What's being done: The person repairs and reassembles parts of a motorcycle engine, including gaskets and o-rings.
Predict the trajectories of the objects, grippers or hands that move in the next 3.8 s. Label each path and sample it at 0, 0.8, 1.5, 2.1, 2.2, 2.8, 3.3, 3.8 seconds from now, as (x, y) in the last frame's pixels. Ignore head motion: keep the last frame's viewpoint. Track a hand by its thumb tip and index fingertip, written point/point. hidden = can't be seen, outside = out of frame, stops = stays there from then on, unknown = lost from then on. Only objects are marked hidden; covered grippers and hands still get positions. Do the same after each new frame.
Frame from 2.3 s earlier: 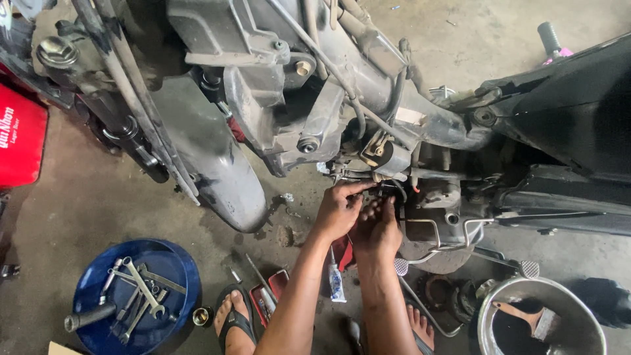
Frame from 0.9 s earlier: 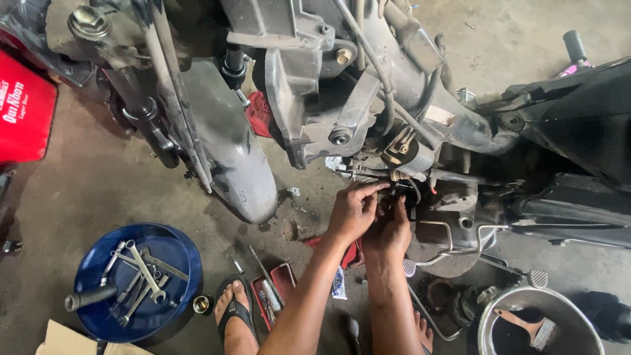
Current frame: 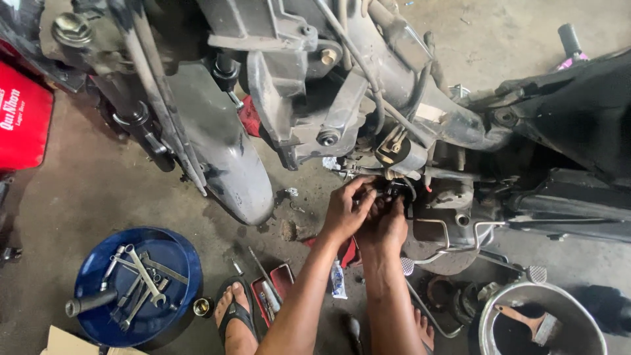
metal timing chain: (381, 186) (380, 187) (369, 176) stops
left hand: (373, 193)/(371, 177) (373, 189)/(375, 177) (368, 185)/(367, 177) (367, 202)/(361, 189) (355, 206)/(350, 193) (316, 229)/(315, 214) (339, 210)/(346, 191) (331, 208)/(346, 187)
right hand: (400, 198)/(387, 202) (400, 202)/(386, 196) (367, 199)/(372, 175) (343, 200)/(365, 177) (339, 201)/(353, 177) (329, 202)/(340, 177) (328, 204)/(344, 180) (343, 201)/(349, 176)

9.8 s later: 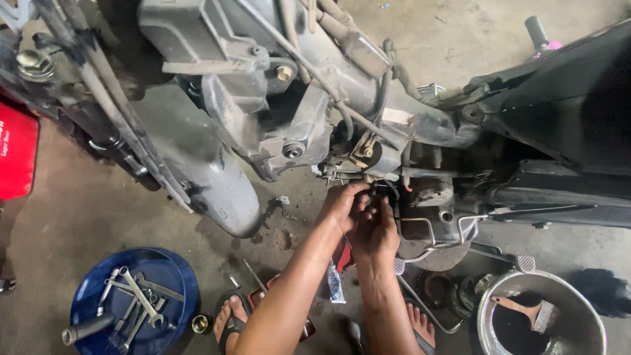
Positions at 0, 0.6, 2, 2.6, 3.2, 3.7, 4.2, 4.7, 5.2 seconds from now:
metal timing chain: (371, 193) (368, 195) (368, 191) (366, 190) (361, 196) (358, 203) (352, 199) (344, 203) (347, 192)
left hand: (368, 184)/(364, 192) (366, 185)/(360, 196) (365, 183)/(358, 191) (360, 187)/(358, 194) (354, 207)/(357, 191) (346, 218)/(358, 193) (340, 197)/(348, 184) (335, 192)/(329, 183) (338, 188)/(333, 183)
right hand: (389, 201)/(380, 205) (384, 200)/(374, 201) (382, 203)/(377, 204) (380, 202)/(372, 202) (378, 205)/(364, 200) (378, 209)/(365, 202) (370, 203)/(361, 215) (358, 218)/(351, 227) (348, 240)/(349, 241)

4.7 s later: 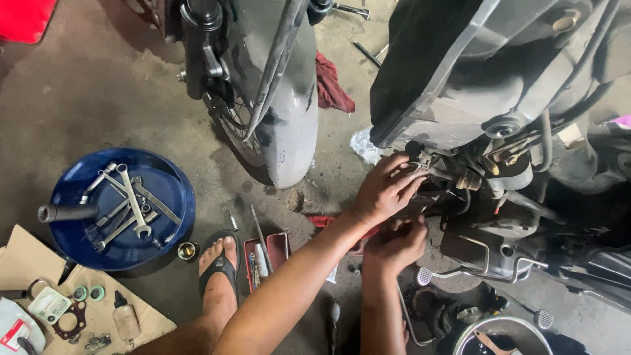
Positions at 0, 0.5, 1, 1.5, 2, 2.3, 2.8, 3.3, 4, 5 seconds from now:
small T-handle screwdriver: (364, 243) (364, 243) (364, 243) (367, 236) (379, 241) (385, 244) (431, 232) (438, 229) (446, 231) (448, 231)
left hand: (421, 180)/(423, 169) (425, 177)/(416, 170) (412, 189)/(423, 178) (415, 191)/(424, 179) (417, 186)/(426, 180) (420, 188)/(426, 179) (429, 193)/(428, 182) (429, 196)/(430, 183) (431, 195)/(433, 184) (444, 194)/(425, 190)
right hand: (420, 215)/(409, 222) (374, 232)/(373, 233) (350, 261)/(355, 261) (343, 229)/(349, 222) (369, 229)/(387, 232) (371, 244)/(381, 240) (422, 238)/(435, 229) (431, 240)/(438, 230) (444, 236)/(448, 226) (445, 236)/(454, 226)

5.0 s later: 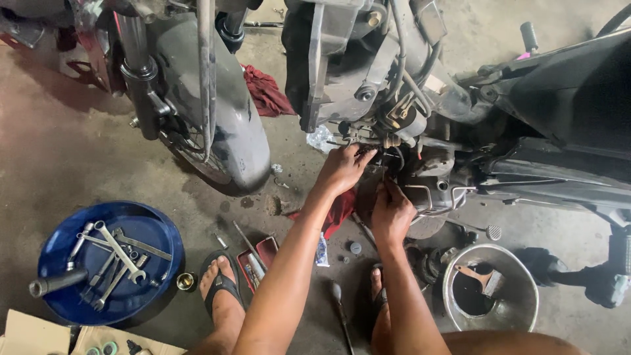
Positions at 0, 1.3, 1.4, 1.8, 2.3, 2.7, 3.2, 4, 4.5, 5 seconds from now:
left hand: (374, 152)/(361, 155) (374, 154)/(364, 149) (375, 153)/(363, 148) (375, 155)/(368, 142) (375, 156)/(369, 150) (374, 156)/(370, 144) (375, 158)/(368, 143) (374, 158)/(371, 146) (372, 158)/(368, 143) (372, 157)/(369, 153)
right hand: (383, 185)/(388, 175) (385, 185)/(381, 193) (382, 186)/(379, 189) (396, 187)/(384, 182) (379, 191)/(388, 182) (389, 193)/(385, 191) (385, 195)/(385, 185) stops

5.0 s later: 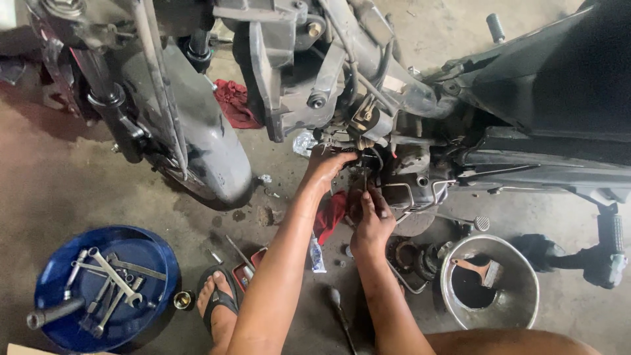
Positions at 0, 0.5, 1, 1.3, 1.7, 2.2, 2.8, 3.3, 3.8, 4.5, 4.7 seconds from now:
small T-handle screwdriver: (366, 185) (363, 183) (361, 182) (363, 182) (363, 195) hidden hidden (305, 275) stops
left hand: (355, 156)/(353, 153) (351, 155)/(335, 160) (349, 156)/(334, 156) (352, 156)/(344, 156) (355, 155)/(346, 153) (352, 156)/(346, 145) (353, 154)/(346, 144) (355, 157)/(352, 149) (354, 159)/(355, 157) stops
right hand: (366, 194)/(367, 185) (357, 198)/(362, 185) (355, 192)/(359, 181) (356, 192)/(360, 182) (352, 214)/(358, 200) (298, 279)/(294, 261) (303, 207)/(307, 199) (319, 197)/(321, 194) (371, 179)/(368, 179) (370, 175)/(368, 173) (371, 173)/(369, 174)

